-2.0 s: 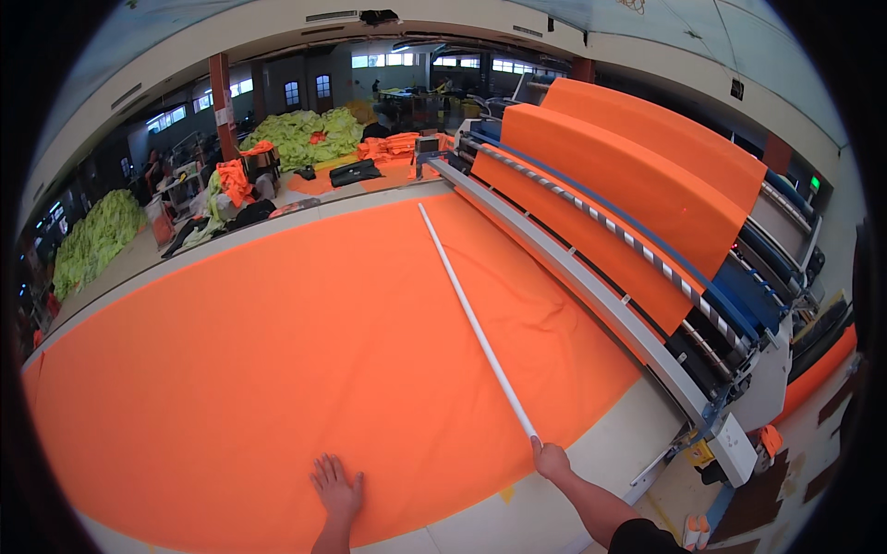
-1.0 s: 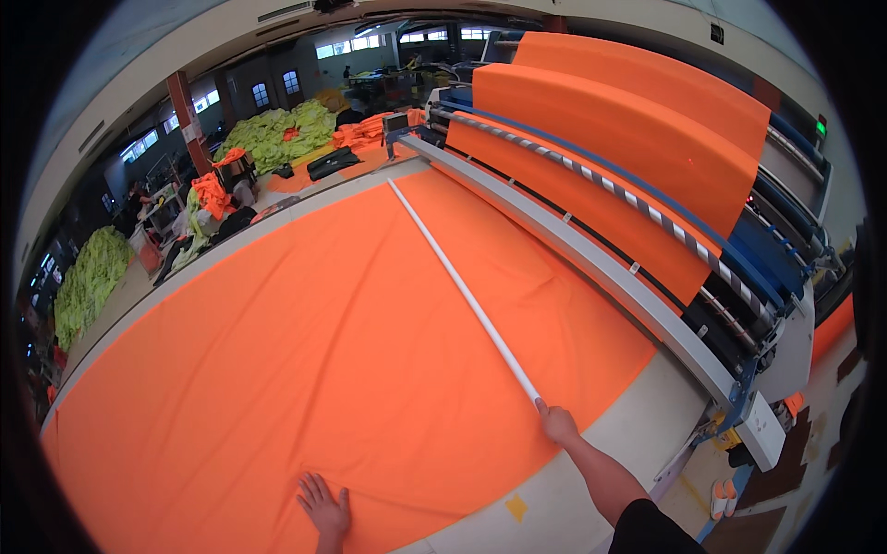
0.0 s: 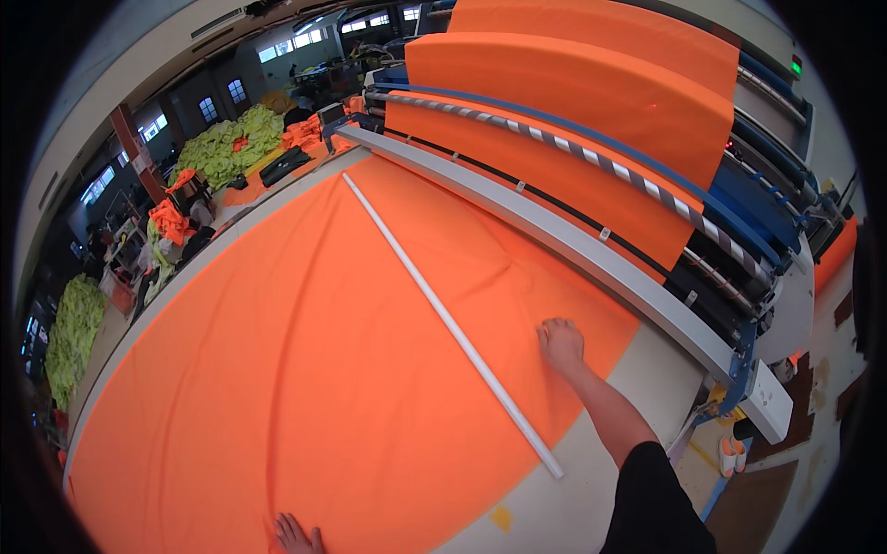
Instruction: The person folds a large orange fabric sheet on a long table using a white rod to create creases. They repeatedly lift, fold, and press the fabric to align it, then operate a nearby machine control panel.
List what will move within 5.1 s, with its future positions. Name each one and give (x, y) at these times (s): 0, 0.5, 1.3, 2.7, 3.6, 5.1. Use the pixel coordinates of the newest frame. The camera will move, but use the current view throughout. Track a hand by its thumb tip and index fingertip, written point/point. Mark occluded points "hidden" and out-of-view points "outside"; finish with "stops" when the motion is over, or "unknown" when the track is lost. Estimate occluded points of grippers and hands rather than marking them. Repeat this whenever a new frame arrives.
long white rod: (449, 321) (449, 321) (449, 321) (450, 300) (338, 337) (259, 383)
large orange fabric sheet: (326, 367) (341, 347) (348, 346) (347, 356) (251, 422) (296, 376)
left hand: (315, 532)/(287, 517) (315, 536)/(287, 519) (315, 531)/(287, 514) (373, 506)/(343, 488) (384, 502)/(351, 483) (372, 510)/(340, 490)
right hand: (538, 331)/(547, 327) (494, 287)/(494, 279) (582, 324)/(589, 309) (543, 418)/(549, 402) (478, 464)/(483, 476) (344, 462)/(367, 479)

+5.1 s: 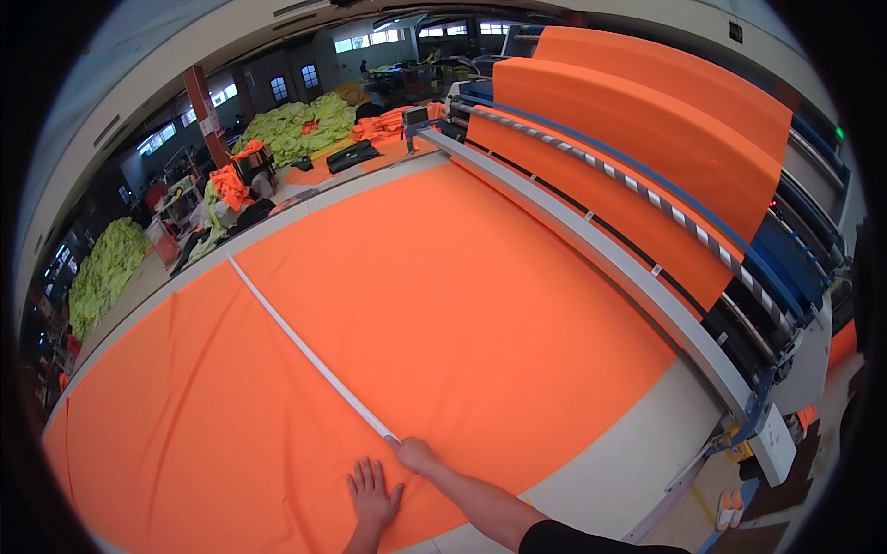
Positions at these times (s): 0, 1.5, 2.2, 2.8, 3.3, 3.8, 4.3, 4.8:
long white rod: (308, 353) (520, 311) (516, 308) (482, 324) (399, 496) outside outside outside
large orange fabric sheet: (346, 353) (441, 343) (383, 342) (409, 369) stops
left hand: (402, 486)/(374, 464) (398, 479)/(373, 456) (405, 481)/(378, 458) (412, 480)/(384, 459) (426, 506)/(441, 511) outside (713, 552)/(705, 553) outside
right hand: (386, 436)/(402, 457) (590, 419)/(597, 431) (585, 419)/(590, 437) (557, 456)/(559, 474) outside (691, 539)/(696, 530) (778, 452)/(778, 450) (820, 365)/(828, 350)

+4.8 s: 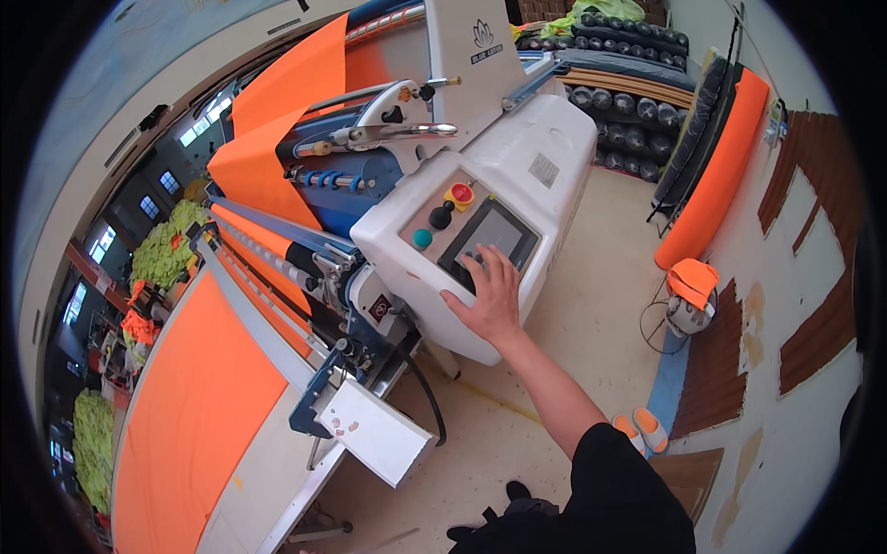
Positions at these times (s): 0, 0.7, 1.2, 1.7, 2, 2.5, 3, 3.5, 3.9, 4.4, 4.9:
long white rod: (381, 542) outside outside outside outside outside outside hidden hidden outside outside
left hand: (304, 553)/(315, 553) outside (348, 553)/outside outside (351, 553)/outside (349, 548)/(364, 549) outside outside unknown
right hand: (452, 293)/(468, 259) (482, 279)/(490, 264) (495, 277)/(497, 266) (492, 279)/(494, 268) (494, 278)/(497, 266) (498, 276)/(500, 266) (539, 301)/(550, 287) (475, 532)/(453, 507) (424, 541)/(428, 532) outside outside

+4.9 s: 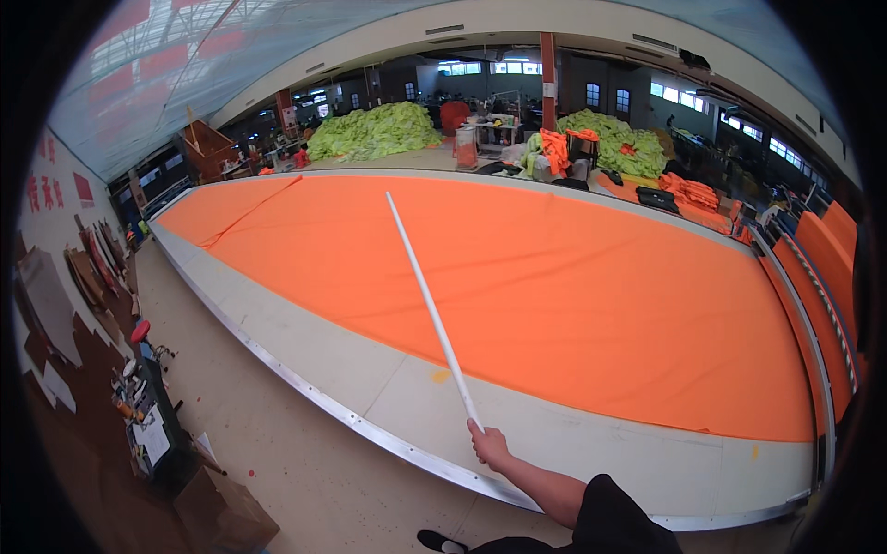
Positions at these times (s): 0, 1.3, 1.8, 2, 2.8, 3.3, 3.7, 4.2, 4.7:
long white rod: (434, 313) (355, 240) (357, 232) (361, 230) (321, 226) (313, 218) (314, 216) (303, 218) (290, 220)
large orange fabric sheet: (457, 277) (457, 277) (315, 228) (323, 228) (311, 222) (328, 221) (331, 223) (332, 222) (313, 222)
left hand: outside (204, 371)/(205, 374) (264, 292)/(266, 281) (279, 281)/(281, 271) (278, 269)/(281, 260) (280, 267)/(285, 257) (276, 267)/(282, 256) (269, 270)/(274, 259) (255, 279)/(259, 269)
right hand: (471, 422)/(475, 444) (337, 306)/(336, 321) (331, 294)/(333, 311) (334, 287)/(338, 303) (293, 281)/(294, 296) (294, 261)/(295, 274) (293, 262)/(295, 275) (283, 262)/(282, 276) (270, 264)/(269, 278)

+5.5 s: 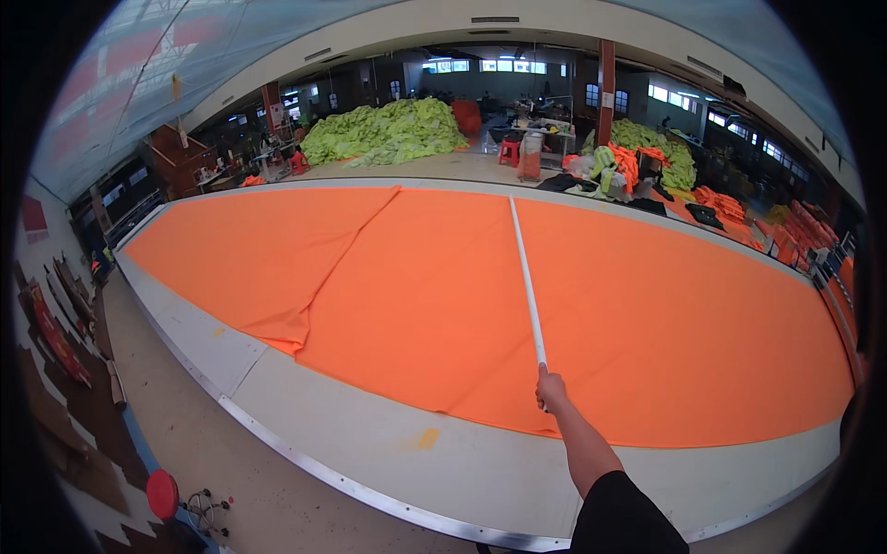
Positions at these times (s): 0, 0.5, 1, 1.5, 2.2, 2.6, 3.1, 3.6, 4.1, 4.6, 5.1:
long white rod: (529, 288) (418, 287) (349, 269) (244, 249) (172, 252) (158, 254) (156, 243) (164, 244) (167, 238) (165, 232) (165, 230)
large orange fabric sheet: (450, 298) (350, 287) (284, 260) (225, 249) (225, 249) (225, 249) (225, 249) (225, 249) (167, 237) stops
left hand: outside (260, 526)/(249, 518) (204, 514)/(211, 525) (150, 422)/(153, 430) (129, 404)/(132, 411) (118, 350)/(120, 355) (114, 336)/(115, 341) (135, 273)/(136, 268) (153, 263)/(157, 257) stops
right hand: (542, 367)/(540, 389) (424, 367)/(423, 389) (341, 350)/(341, 369) (239, 320)/(237, 333) (172, 290)/(170, 298) (155, 287)/(154, 295) (148, 274)/(147, 280) (149, 275)/(151, 283) (152, 266)/(152, 274) (156, 252)/(154, 259) (155, 251)/(154, 258)

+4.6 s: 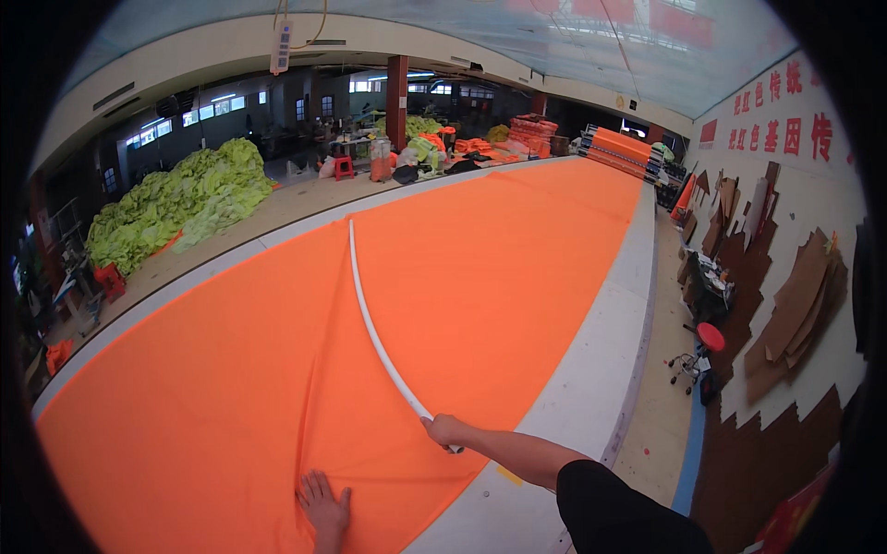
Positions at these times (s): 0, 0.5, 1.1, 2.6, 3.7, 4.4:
long white rod: (376, 339) (367, 335) (390, 330) (264, 395) (330, 391) (283, 410)
large orange fabric sheet: (409, 319) (405, 319) (408, 314) (323, 367) (415, 337) (354, 356)
left hand: (349, 491)/(318, 473) (325, 504)/(296, 483) (316, 515)/(290, 494) unknown
right hand: (422, 415)/(438, 438) (412, 420)/(427, 441) (442, 416)/(456, 436) (360, 477)/(385, 489) (407, 493)/(419, 504) (366, 504)/(381, 523)

